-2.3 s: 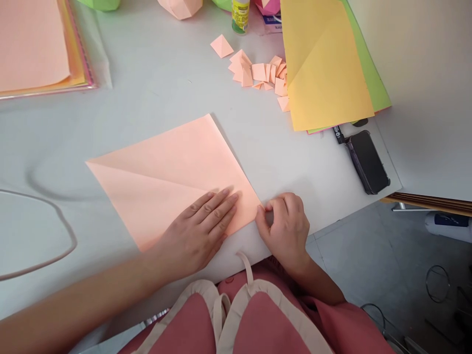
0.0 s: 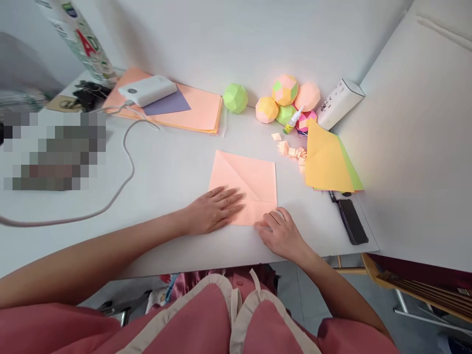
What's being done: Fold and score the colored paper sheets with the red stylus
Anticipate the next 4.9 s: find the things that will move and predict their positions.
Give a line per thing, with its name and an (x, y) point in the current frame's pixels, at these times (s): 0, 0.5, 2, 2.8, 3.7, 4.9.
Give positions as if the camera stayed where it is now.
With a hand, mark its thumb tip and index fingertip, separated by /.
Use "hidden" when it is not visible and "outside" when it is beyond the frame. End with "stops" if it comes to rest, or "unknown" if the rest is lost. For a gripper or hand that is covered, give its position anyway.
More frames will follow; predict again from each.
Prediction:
left hand: (229, 219)/(244, 207) (217, 215)/(234, 198) (218, 215)/(233, 199) (217, 216)/(234, 199) (217, 216)/(234, 199) (220, 198)/(225, 201)
right hand: (264, 228)/(258, 228) (232, 231)/(225, 224) (236, 226)/(231, 220) (255, 225)/(251, 219) (299, 222)/(295, 217) (272, 178)/(269, 169)

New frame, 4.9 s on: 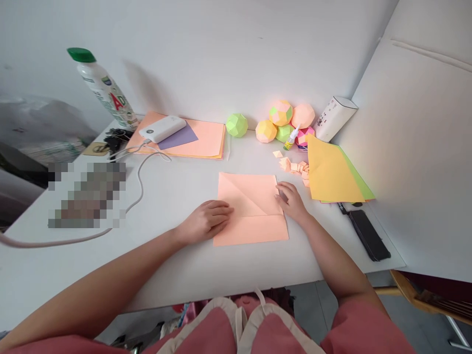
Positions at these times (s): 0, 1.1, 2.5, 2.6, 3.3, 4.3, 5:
creased peach paper sheet: (250, 207) (246, 221) (233, 203) (243, 193) (246, 190) (253, 207) (243, 200)
left hand: (227, 221)/(232, 222) (231, 230)/(226, 210) (195, 186)/(189, 197) (210, 202)/(207, 211) (216, 207)/(211, 189) (229, 231)/(222, 233) (227, 215)/(225, 214)
right hand: (276, 195)/(272, 186) (256, 224)/(272, 226) (269, 207)/(262, 199) (249, 237)/(251, 204) (268, 220)/(275, 229) (283, 227)/(276, 223) (256, 204)/(247, 201)

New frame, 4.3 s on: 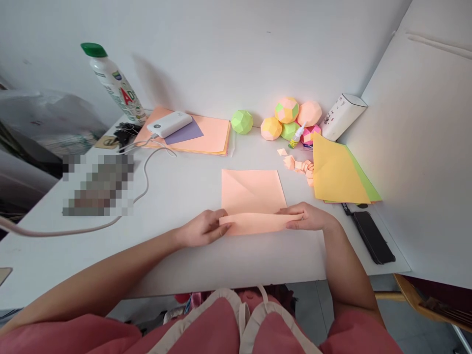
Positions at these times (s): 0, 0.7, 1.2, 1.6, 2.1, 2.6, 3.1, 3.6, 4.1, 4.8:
creased peach paper sheet: (255, 204) (246, 197) (251, 197) (255, 212) (255, 211) stops
left hand: (231, 226)/(225, 228) (230, 211)/(228, 209) (237, 229)/(245, 217) (248, 264)/(254, 232) (248, 265)/(253, 231) (249, 269)/(252, 233) (248, 267)/(247, 229) stops
right hand: (285, 225)/(278, 221) (259, 201)/(250, 198) (261, 212)/(252, 203) (260, 218)/(251, 211) (255, 217)/(242, 209) (252, 213)/(238, 206) (252, 211)/(237, 205) (250, 211)/(235, 203) stops

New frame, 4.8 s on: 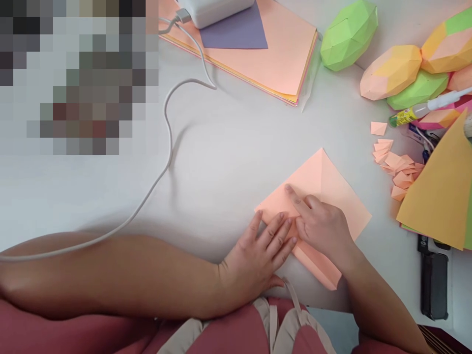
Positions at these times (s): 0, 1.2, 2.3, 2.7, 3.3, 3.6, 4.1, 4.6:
left hand: (285, 282)/(297, 238) (279, 281)/(272, 220) (279, 281)/(271, 223) (278, 278)/(274, 224) (281, 280)/(274, 223) (262, 229)/(254, 233) (267, 212)/(281, 192) (260, 206)/(284, 189)

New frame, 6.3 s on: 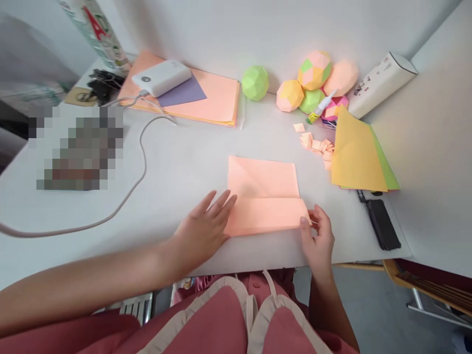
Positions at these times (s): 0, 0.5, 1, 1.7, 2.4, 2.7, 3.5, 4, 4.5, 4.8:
creased peach paper sheet: (265, 198) (261, 206) (257, 204) (257, 201) (260, 202) stops
left hand: (229, 231)/(233, 212) (255, 233)/(231, 236) (248, 239)/(269, 234) (268, 239)/(275, 234) (271, 244)/(290, 228) (272, 244)/(292, 229) (272, 244)/(293, 231) stops
right hand: (304, 219)/(313, 206) (303, 225)/(299, 217) (301, 228)/(294, 216) (301, 227)/(297, 214) (295, 235)/(305, 235) (300, 236)/(303, 242) (302, 243)/(303, 247) (298, 241)/(303, 245) (299, 235)/(302, 245) (301, 236)/(302, 245)

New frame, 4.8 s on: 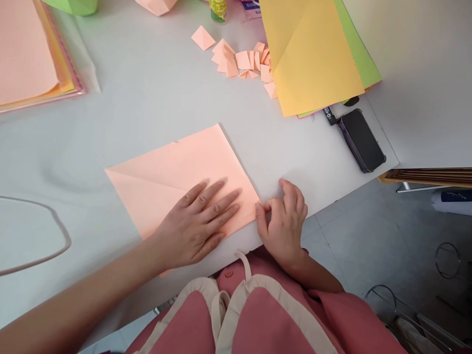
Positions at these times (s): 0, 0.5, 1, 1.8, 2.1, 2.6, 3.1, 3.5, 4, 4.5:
creased peach paper sheet: (187, 192) (186, 192) (185, 192) (186, 193) (186, 192) (185, 192) (184, 194) (186, 198) (190, 201) (184, 201)
left hand: (226, 233)/(246, 206) (226, 235)/(243, 206) (227, 235)/(243, 208) (226, 236)/(243, 208) (226, 236)/(243, 209) (227, 236)/(244, 209) (226, 235)/(242, 208) (225, 234)/(240, 207) (197, 243)/(207, 215) (181, 255)/(182, 220)
right hand: (260, 204)/(266, 213) (260, 202)/(267, 212) (259, 202)/(267, 212) (259, 203)/(268, 214) (259, 206)/(268, 214) (269, 209)/(272, 202) (233, 217)/(249, 186) (271, 208)/(283, 181) (255, 208)/(254, 183) (184, 248)/(171, 219)

